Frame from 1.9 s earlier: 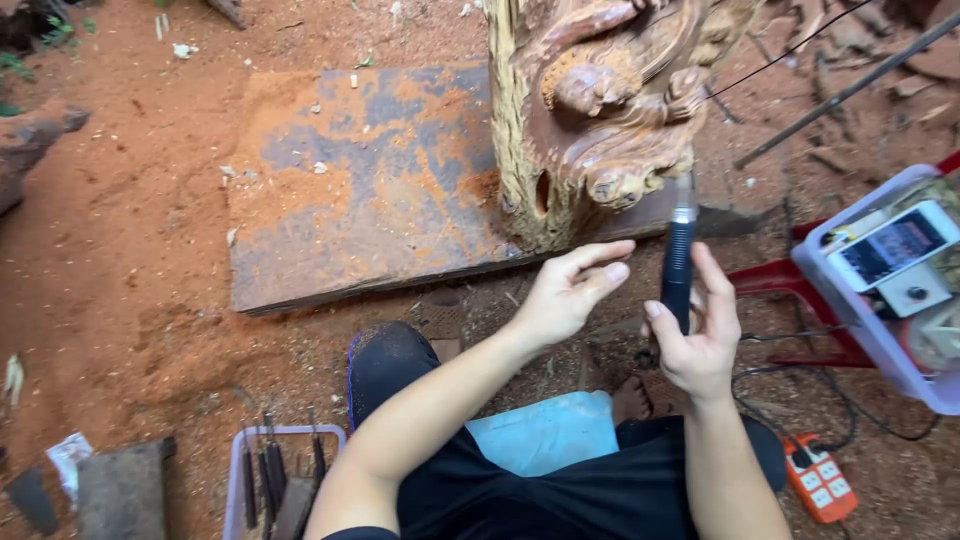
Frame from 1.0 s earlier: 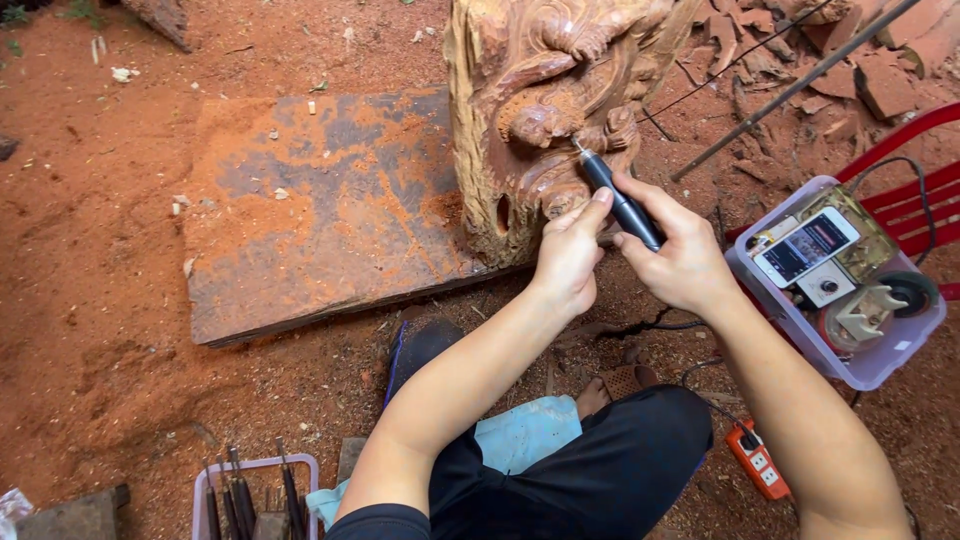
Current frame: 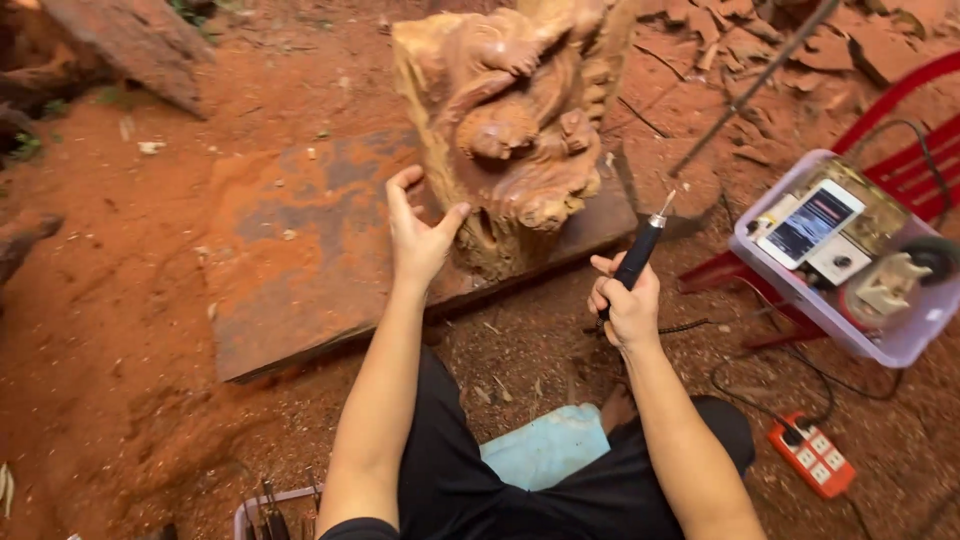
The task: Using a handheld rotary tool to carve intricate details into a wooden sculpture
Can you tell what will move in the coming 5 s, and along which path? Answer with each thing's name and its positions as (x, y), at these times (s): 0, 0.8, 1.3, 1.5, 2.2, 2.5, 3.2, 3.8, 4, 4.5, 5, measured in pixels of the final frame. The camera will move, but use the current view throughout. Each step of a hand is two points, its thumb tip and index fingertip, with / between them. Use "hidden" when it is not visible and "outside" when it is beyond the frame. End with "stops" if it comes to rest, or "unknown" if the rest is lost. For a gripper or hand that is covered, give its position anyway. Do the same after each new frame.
black handheld rotary tool: (634, 260) (617, 220) (682, 179) (619, 211) (507, 197) (520, 190) (551, 197) (548, 176) (544, 175) stops
left hand: (465, 210)/(416, 171) (614, 212)/(619, 193) (470, 232)/(465, 233) (537, 228)/(536, 212) (493, 178)/(510, 171) (509, 171)/(526, 167) (541, 166)/(553, 146) (535, 136)/(548, 120) stops
right hand: (601, 282)/(612, 267) (600, 250)/(632, 190) (656, 201)/(672, 158) (606, 248)/(639, 174) (507, 238)/(511, 163) (516, 233)/(527, 158) (551, 237)/(558, 165) (542, 218)/(546, 130) (537, 215)/(540, 126) (534, 217)/(539, 129) (521, 214)/(531, 122)

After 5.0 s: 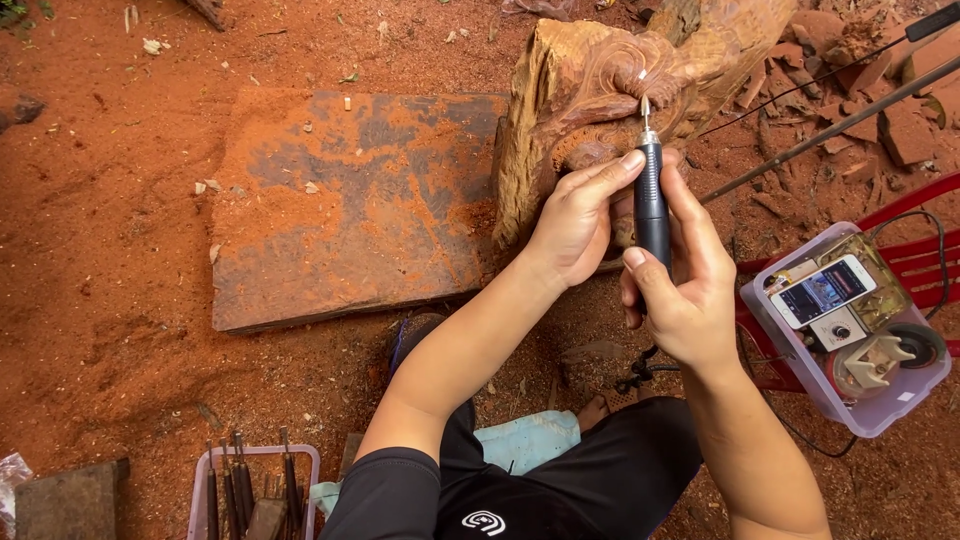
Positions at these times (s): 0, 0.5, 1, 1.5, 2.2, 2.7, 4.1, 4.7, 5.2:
black handheld rotary tool: (651, 207) (653, 209) (662, 211) (666, 209) (667, 237) (709, 264) (705, 161) (720, 156) (730, 155)
left hand: (649, 158)/(661, 145) (652, 161)/(663, 150) (656, 160)/(669, 148) (661, 163)/(673, 148) (652, 189)/(690, 166) (677, 200)/(716, 190) (636, 110)/(657, 96) (649, 104)/(674, 89) (664, 108)/(686, 88)
right hand: (635, 247)/(677, 156) (635, 250)/(673, 164) (649, 247)/(683, 171) (649, 240)/(686, 174) (658, 275)/(678, 203) (700, 309)/(715, 243) (650, 133)/(655, 96) (668, 128)/(671, 88) (683, 128)/(684, 84)

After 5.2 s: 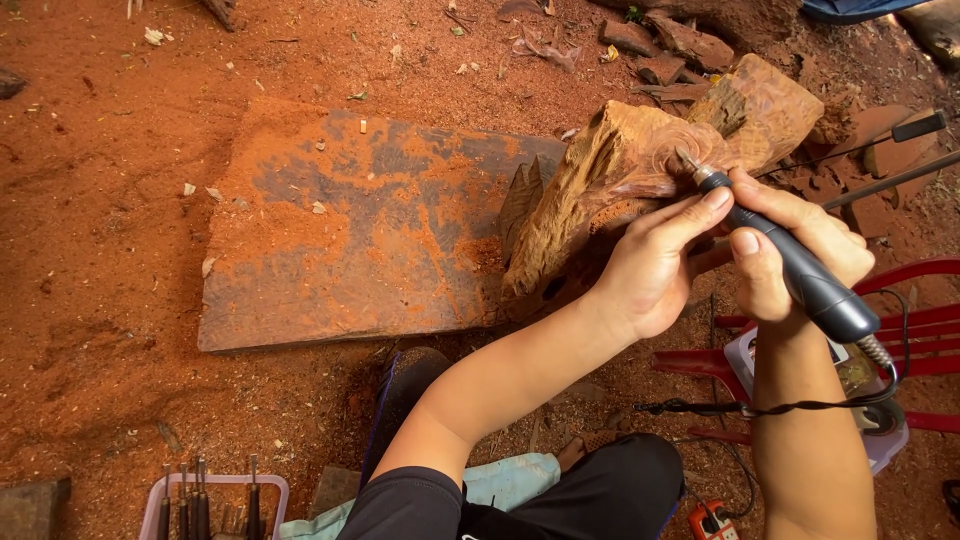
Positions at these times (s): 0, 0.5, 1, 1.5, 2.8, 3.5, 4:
black handheld rotary tool: (786, 255) (780, 265) (794, 263) (796, 263) (792, 267) (768, 247) (777, 254)
left hand: (721, 199)/(740, 182) (711, 209)/(730, 203) (725, 208)/(743, 192) (727, 207)/(745, 198) (721, 212)/(739, 203) (706, 179)/(729, 173) (716, 186)/(732, 177)
right hand: (748, 227)/(748, 183) (733, 237)/(733, 201) (750, 235)/(747, 192) (754, 237)/(751, 192) (750, 241)/(744, 199) (728, 214)/(729, 177) (737, 216)/(739, 177)

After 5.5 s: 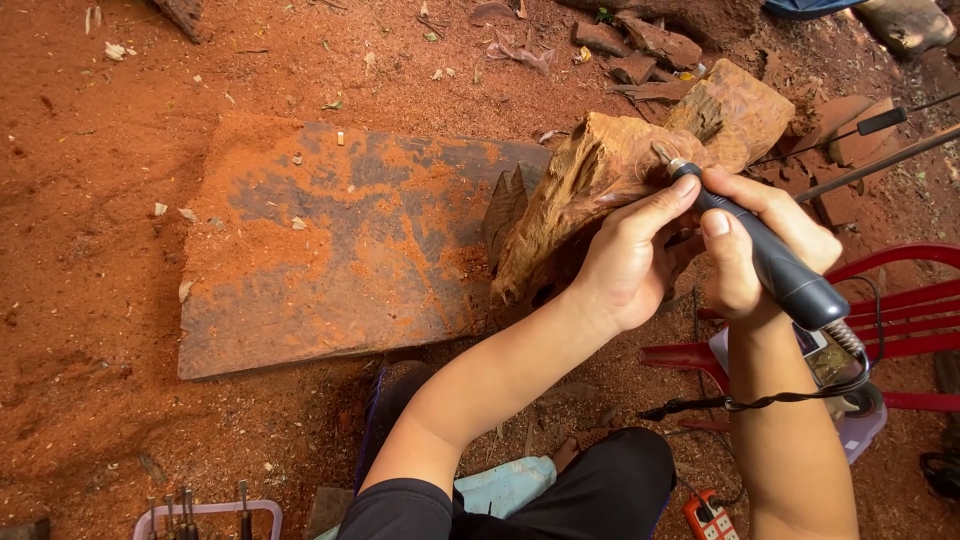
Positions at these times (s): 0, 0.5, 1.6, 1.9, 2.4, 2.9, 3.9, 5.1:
black handheld rotary tool: (762, 247) (840, 255) (809, 226) (796, 221) (811, 229) (819, 286) (740, 426) (755, 400)
left hand: (689, 183)/(707, 177) (744, 204)/(760, 188) (710, 174)/(725, 164) (699, 174)/(718, 169) (713, 179)/(726, 166) (730, 219)/(756, 218) (635, 399)/(651, 393) (612, 420)/(617, 411)
right hand: (718, 214)/(717, 173) (785, 214)/(784, 182) (741, 177)/(738, 157) (730, 178)/(727, 156) (745, 183)/(743, 155) (766, 241)/(767, 196) (735, 449)/(758, 421) (750, 409)/(767, 382)

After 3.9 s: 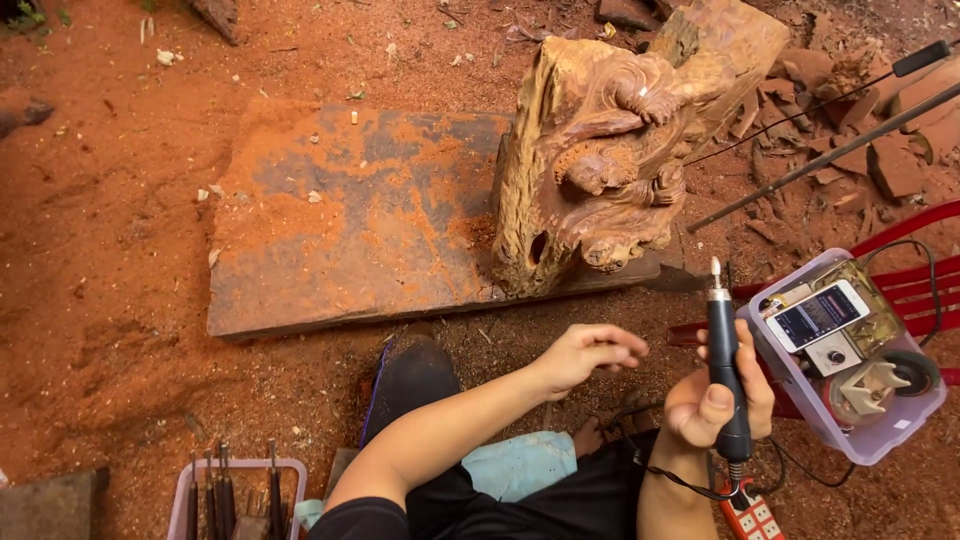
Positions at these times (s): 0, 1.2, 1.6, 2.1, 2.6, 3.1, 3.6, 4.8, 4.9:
black handheld rotary tool: (725, 368) (754, 351) (689, 358) (784, 362) (808, 380) (783, 370) (785, 362) (692, 271) (693, 260)
left hand: (626, 353)/(643, 347) (611, 381)/(617, 373) (645, 333)/(665, 324) (554, 297)/(494, 257) (550, 286)/(492, 248) (550, 276)/(481, 234) (583, 333)/(556, 303) (656, 250)/(667, 249) (657, 241)/(670, 239)
right hand: (719, 391)/(744, 362) (747, 360)/(767, 333) (674, 367)/(692, 339) (783, 371)/(802, 346) (809, 390)/(828, 363) (784, 378)/(801, 349) (793, 376)/(803, 342) (700, 287)/(683, 256) (703, 271)/(686, 242)

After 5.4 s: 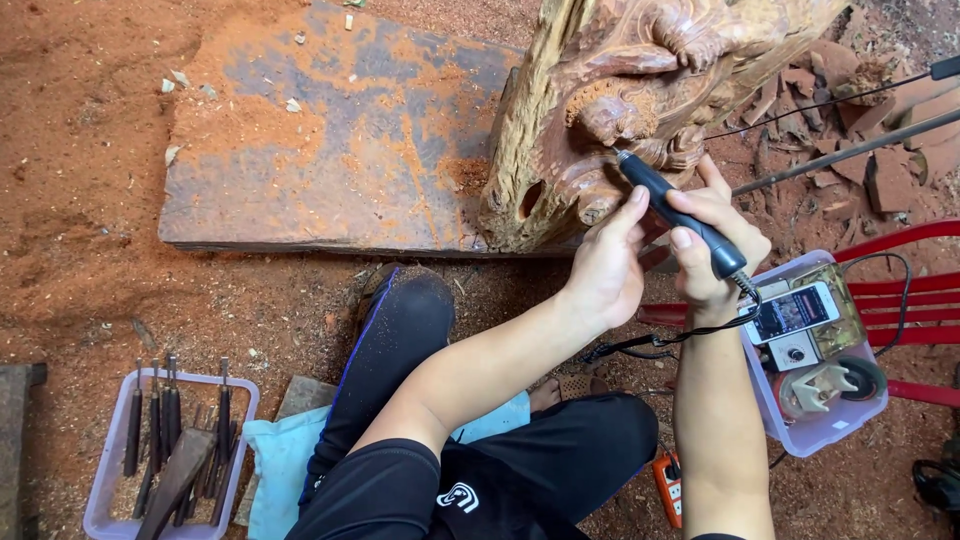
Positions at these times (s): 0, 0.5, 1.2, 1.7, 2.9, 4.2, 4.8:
black handheld rotary tool: (679, 213) (685, 212) (701, 210) (712, 210) (822, 316) (836, 330) (832, 339)
carved wooden sculpture: (633, 93) (633, 93) (633, 93) (633, 93) (613, 92) (658, 99) (656, 102)
left hand: (649, 180)/(658, 186) (654, 175)/(664, 184) (657, 198)/(673, 195) (672, 207)/(683, 195) (583, 231)/(478, 194) outside outside
right hand: (675, 231)/(671, 199) (685, 229)/(676, 198) (709, 225)/(702, 191) (722, 224)/(712, 190) (842, 355)/(846, 321) (854, 370)/(852, 337) (849, 374)/(849, 346)

